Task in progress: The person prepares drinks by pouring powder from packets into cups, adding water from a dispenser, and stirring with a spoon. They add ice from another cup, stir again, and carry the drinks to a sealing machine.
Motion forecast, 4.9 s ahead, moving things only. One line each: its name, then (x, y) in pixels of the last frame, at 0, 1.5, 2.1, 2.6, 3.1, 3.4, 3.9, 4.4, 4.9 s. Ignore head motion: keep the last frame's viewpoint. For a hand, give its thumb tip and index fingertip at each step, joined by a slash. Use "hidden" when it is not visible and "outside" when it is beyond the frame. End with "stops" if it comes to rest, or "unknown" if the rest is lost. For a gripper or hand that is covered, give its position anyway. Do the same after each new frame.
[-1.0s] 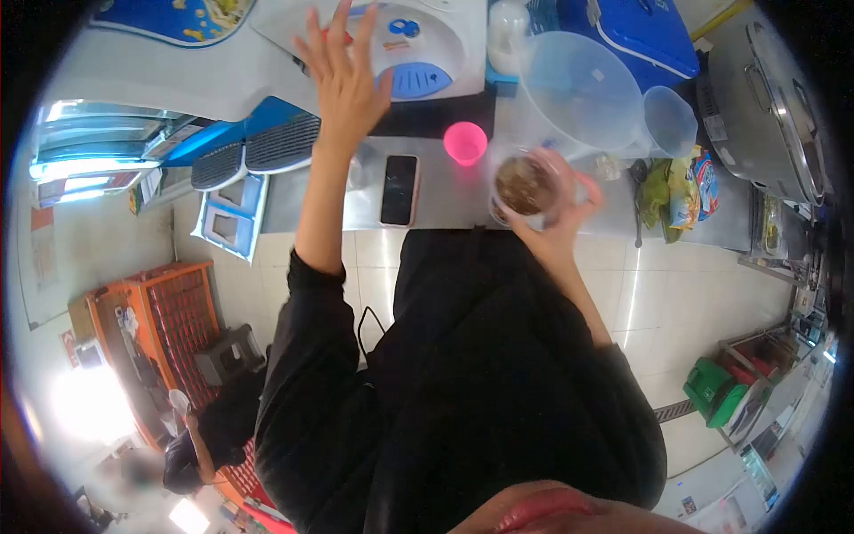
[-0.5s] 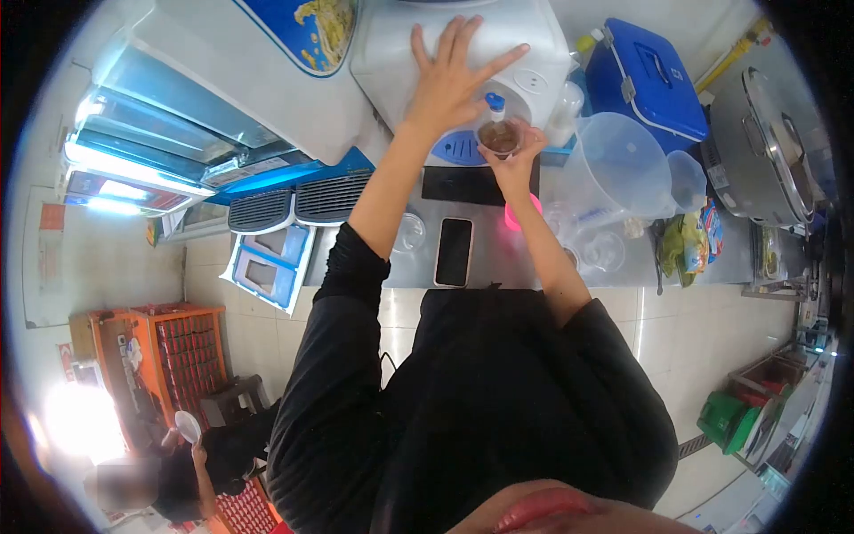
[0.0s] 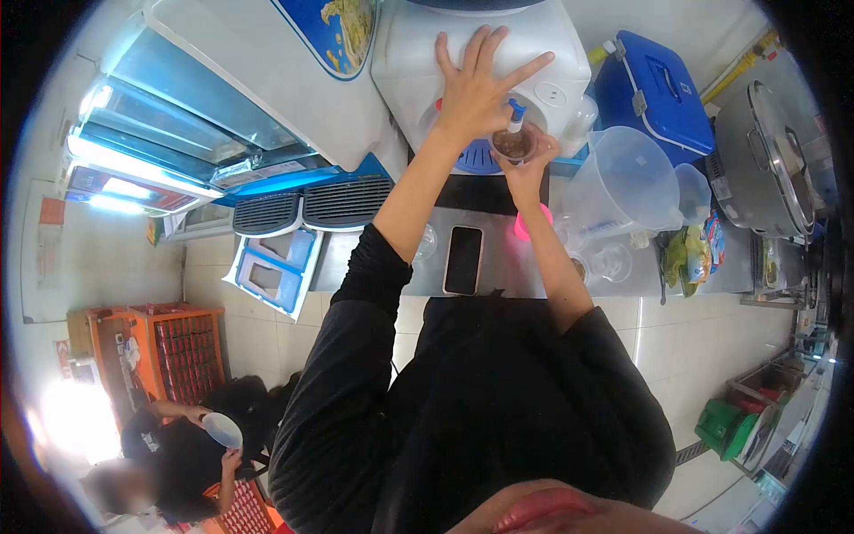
large clear plastic cup of iced brown drink: (514, 143) (725, 283) (750, 350) (444, 454) (238, 456) (203, 473) (177, 484) (164, 489) (181, 518)
small clear plastic cup of iced brown drink: (576, 268) hidden (550, 300) (391, 439) outside outside (164, 526) outside outside
left hand: (507, 98)/(551, 60) (585, 281)/(558, 253) (554, 294)/(518, 284) (405, 418)/(364, 424) outside outside/(175, 523) (168, 519)/(158, 516) (177, 527)/(172, 531) outside
right hand: (491, 148)/(538, 130) (702, 323)/(767, 246) (721, 387)/(789, 277) (458, 476)/(457, 414) (253, 470)/(211, 434) (195, 458)/(161, 435) (169, 478)/(145, 465) (170, 492)/(153, 481) (186, 520)/(172, 513)

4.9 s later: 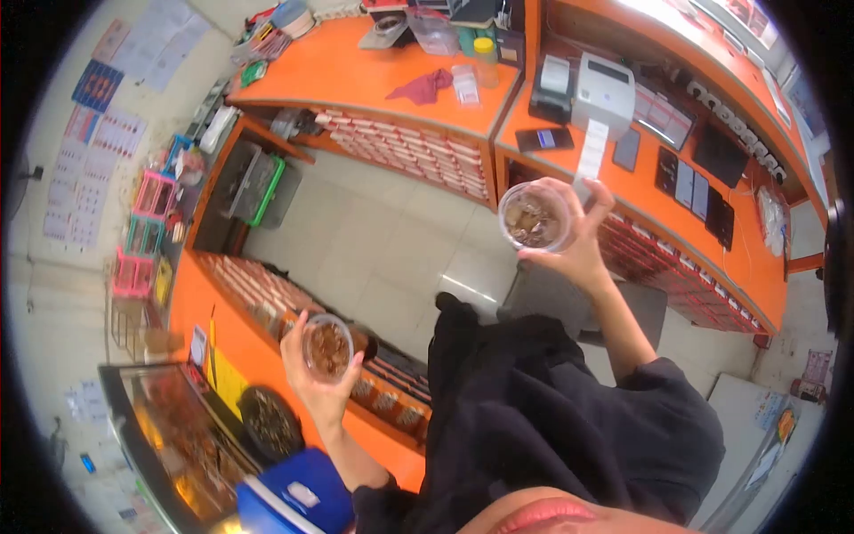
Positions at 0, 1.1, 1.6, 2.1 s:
large clear plastic cup of iced brown drink: (534, 218) (358, 28) (349, 22) (371, 27)
small clear plastic cup of iced brown drink: (327, 348) (321, 70) (319, 60) (318, 51)
left hand: (360, 353)/(306, 314) (330, 71)/(320, 60) (334, 47)/(327, 35) (391, 36)/(393, 31)
right hand: (517, 247)/(576, 173) (347, 38)/(375, 17) (344, 31)/(358, 10) (365, 35)/(381, 17)

